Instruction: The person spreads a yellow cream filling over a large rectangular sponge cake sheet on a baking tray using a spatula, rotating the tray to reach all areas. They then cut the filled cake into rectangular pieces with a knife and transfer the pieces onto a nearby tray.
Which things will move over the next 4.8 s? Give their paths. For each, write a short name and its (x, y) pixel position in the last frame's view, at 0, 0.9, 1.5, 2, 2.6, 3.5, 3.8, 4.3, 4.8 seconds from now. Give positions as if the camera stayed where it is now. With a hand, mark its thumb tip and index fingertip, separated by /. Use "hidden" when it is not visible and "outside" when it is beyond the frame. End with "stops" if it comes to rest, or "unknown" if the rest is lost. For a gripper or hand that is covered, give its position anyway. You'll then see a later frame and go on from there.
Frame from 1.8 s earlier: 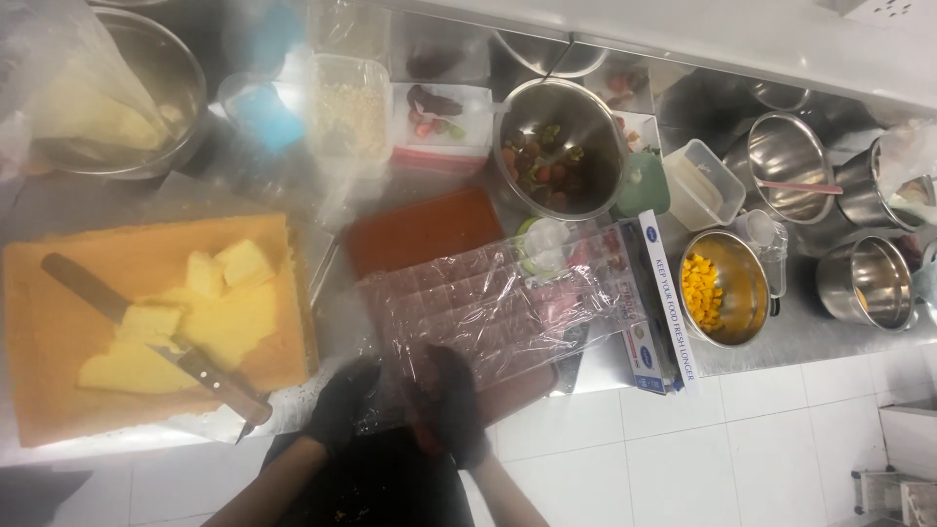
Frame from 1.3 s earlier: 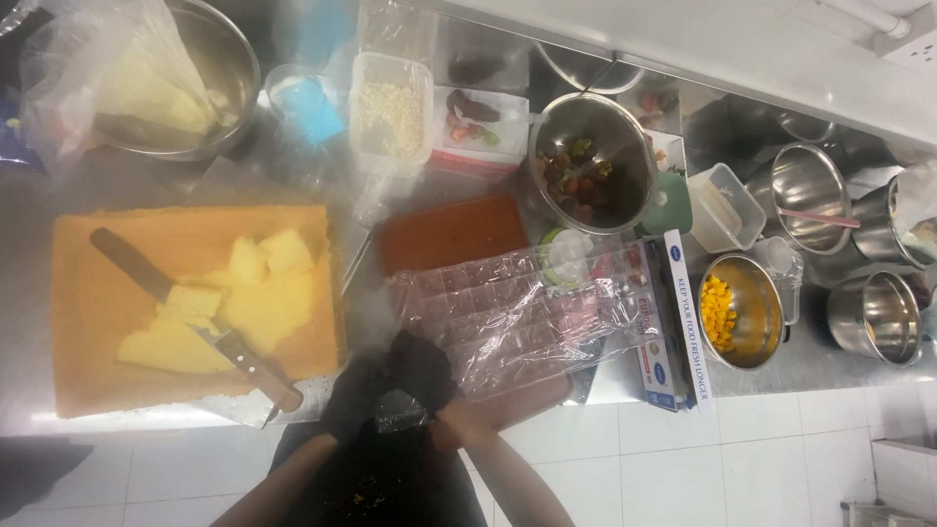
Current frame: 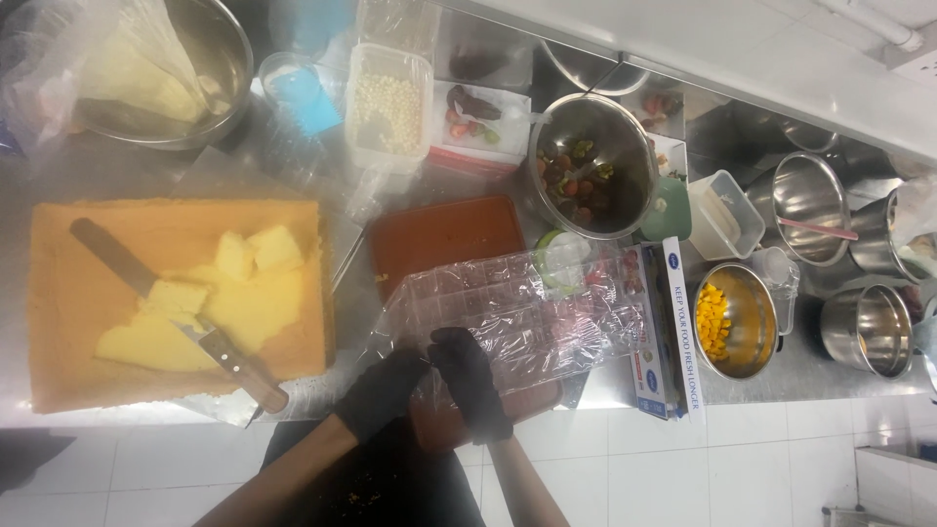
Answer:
clear plastic wrap sheet: (512, 322) (482, 330) (493, 319) stops
square yellow cake piece: (274, 247) (274, 247) (274, 247) (274, 247) (275, 235) (407, 231) (400, 230) (393, 231) (394, 239)
small clear square cup: hidden hidden (355, 254) hidden hidden (399, 243) (396, 240) stops
small clear square cup: hidden hidden (447, 233) (425, 238) (431, 219) stops
left hand: (419, 374)/(422, 363) (317, 365)/(304, 364) (347, 281)/(351, 279) (406, 231)/(413, 230) (259, 265)/(217, 201) (390, 253)/(395, 253) (394, 259)/(399, 248) (390, 252)/(397, 254) (393, 291)/(394, 273)
right hand: (433, 354)/(434, 341) (388, 374)/(371, 344) (431, 249)/(444, 219) (433, 243)/(428, 209) (273, 248)/(244, 200) (407, 244)/(401, 212) (399, 246)/(393, 215) (395, 233)/(390, 226) (394, 236)/(392, 231)

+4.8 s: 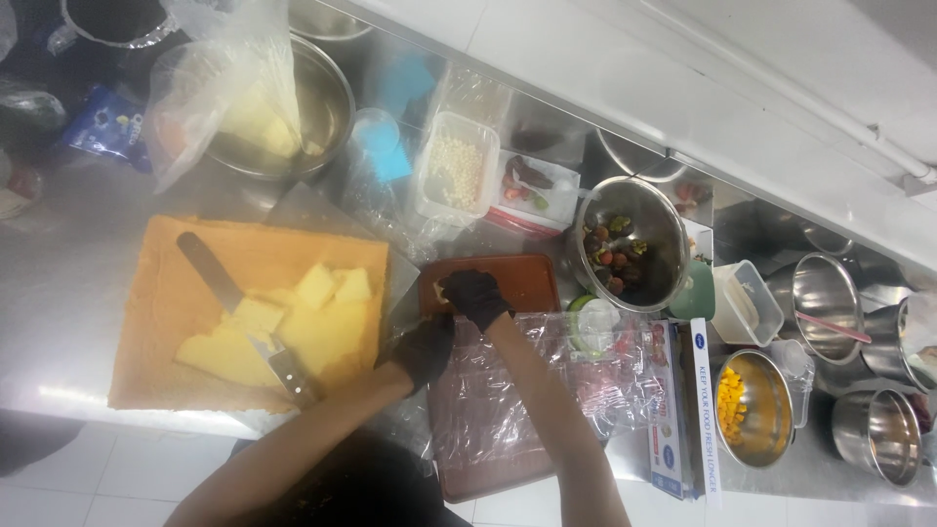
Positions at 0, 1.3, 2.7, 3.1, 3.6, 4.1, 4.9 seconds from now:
square yellow cake piece: (315, 285) hidden (438, 258) (495, 281) (489, 290) (484, 295) (488, 288)
small clear square cup: (480, 278) (480, 278) (480, 278) (481, 285) (483, 294) (479, 298) (483, 291)
left hand: (444, 346)/(446, 328) (354, 299)/(361, 252) (453, 275)/(444, 243) (492, 285)/(496, 259) (490, 300)/(496, 266) (476, 300)/(491, 272) (486, 283)/(494, 276)
right hand: (445, 291)/(444, 285) (446, 306)/(436, 297) (460, 324)/(449, 300) (526, 326)/(518, 306) (491, 295)/(493, 280) (486, 300)/(485, 283) (479, 299)/(488, 298)

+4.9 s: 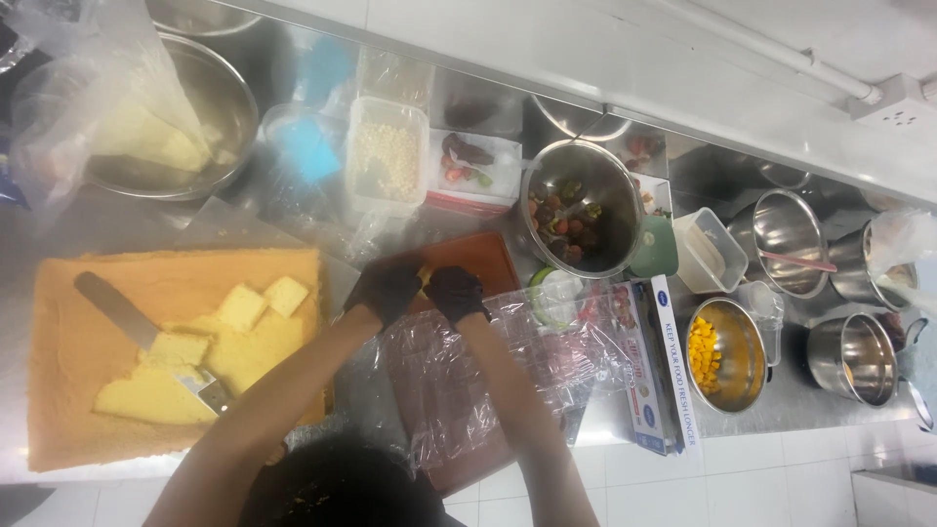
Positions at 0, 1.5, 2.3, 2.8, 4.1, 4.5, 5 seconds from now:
square yellow cake piece: (242, 307) (242, 307) hidden hidden (429, 351) (468, 359) (461, 366)
left hand: (419, 272)/(428, 263) (419, 275)/(424, 270) (307, 327)/(281, 280) (298, 310)/(280, 270) (413, 351)/(418, 328) (454, 366)/(453, 347) (449, 387)/(465, 339)
right hand: (426, 288)/(435, 285) (433, 307)/(422, 284) (434, 311)/(429, 288) (380, 424)/(372, 415) (469, 382)/(471, 376) (470, 383)/(490, 344) (469, 371)/(469, 352)

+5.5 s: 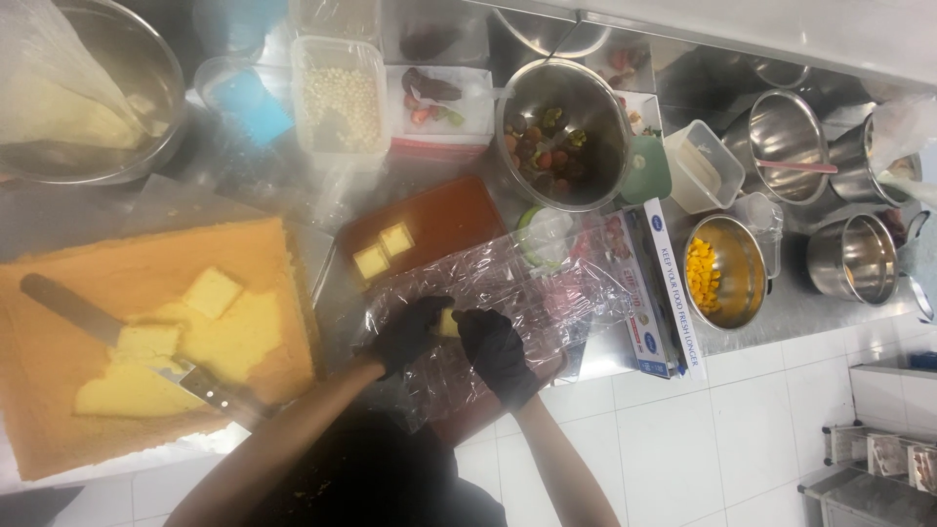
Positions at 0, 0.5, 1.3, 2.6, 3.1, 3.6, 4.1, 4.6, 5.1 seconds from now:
square yellow cake piece: (448, 322) (445, 316) (441, 305) (427, 229) stops
square yellow cake piece: (212, 293) (212, 293) hidden (325, 328) (442, 309) (458, 320) (448, 320) (441, 318) (434, 316)
small clear square cup: (448, 325) (445, 318) (441, 305) (427, 229) stops
small clear square cup: hidden hidden hidden hidden hidden (457, 323) (448, 322) (441, 319) (436, 316)
left hand: (444, 338)/(452, 302) (449, 344)/(456, 305) (251, 305)/(212, 266) (312, 317)/(333, 302) (452, 322)/(445, 291) (456, 320)/(464, 303) (425, 324)/(452, 275) (438, 332)/(448, 272) (440, 335)/(441, 265)
right hand: (463, 321)/(457, 316) (449, 328)/(448, 324) (436, 325)/(440, 279) (398, 406)/(391, 395) (466, 355)/(460, 344) (464, 322)/(467, 303) (462, 323)/(462, 305) (456, 314)/(457, 317) (455, 325)/(438, 311)

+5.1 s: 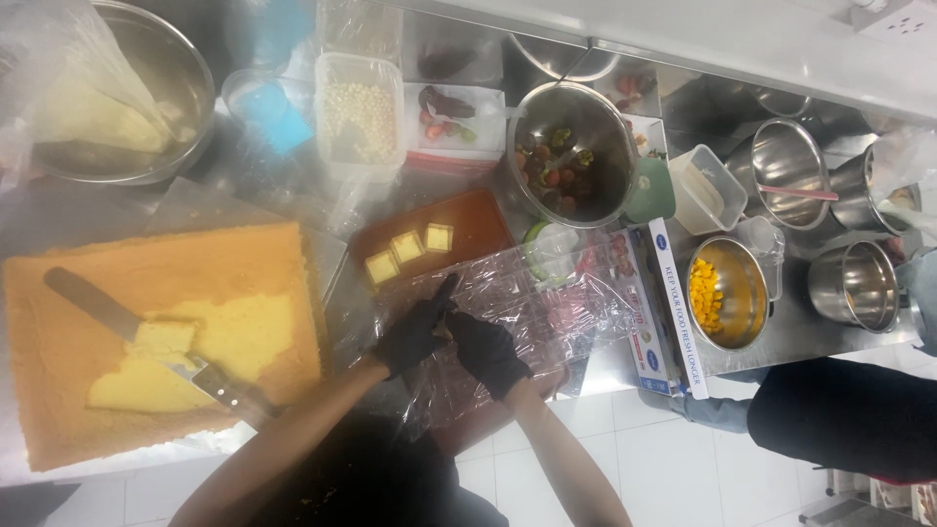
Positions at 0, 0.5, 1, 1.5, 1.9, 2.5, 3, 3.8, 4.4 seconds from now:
clear plastic wrap sheet: (498, 313) (498, 313) (498, 313) (498, 313) (498, 313) (498, 313) (492, 315) (489, 332) (511, 327)
square yellow cake piece: (444, 325) (453, 325) (447, 334) (446, 330) (460, 274) (466, 231) stops
small clear square cup: (444, 326) (450, 328) (447, 334) (446, 330) (460, 274) (466, 231) stops
left hand: (450, 344)/(453, 275) (452, 347)/(455, 281) (452, 347)/(454, 280) (446, 348)/(450, 283) (439, 324)/(429, 269) (378, 381)/(373, 383) (424, 359)/(434, 353) (423, 375)/(415, 376) (451, 371)/(435, 372)
right hand: (463, 335)/(448, 321) (462, 345)/(442, 333) (471, 352)/(448, 336) (459, 351)/(454, 339) (473, 289)/(465, 279) (470, 260)/(464, 243) (517, 383)/(512, 376) (585, 371)/(594, 357) (595, 355)/(603, 353)

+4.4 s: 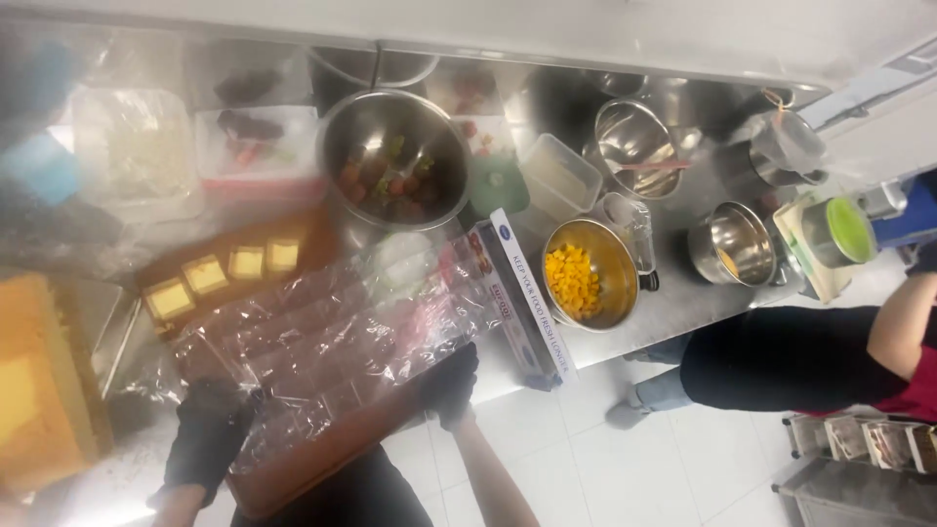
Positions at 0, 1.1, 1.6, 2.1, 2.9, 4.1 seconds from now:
clear plastic wrap sheet: (329, 340) (298, 351) (298, 351) (298, 351) (332, 365) (344, 373)
left hand: (260, 399)/(246, 404) (318, 428)/(307, 399) (36, 185)/(49, 189) (53, 139)/(33, 132) (407, 387)/(388, 335) (406, 438)/(408, 402)
right hand: (466, 353)/(475, 350) (374, 403)/(388, 349) (301, 352)/(312, 314) (481, 391)/(469, 377) (492, 359)/(497, 354) (468, 243)/(475, 239)

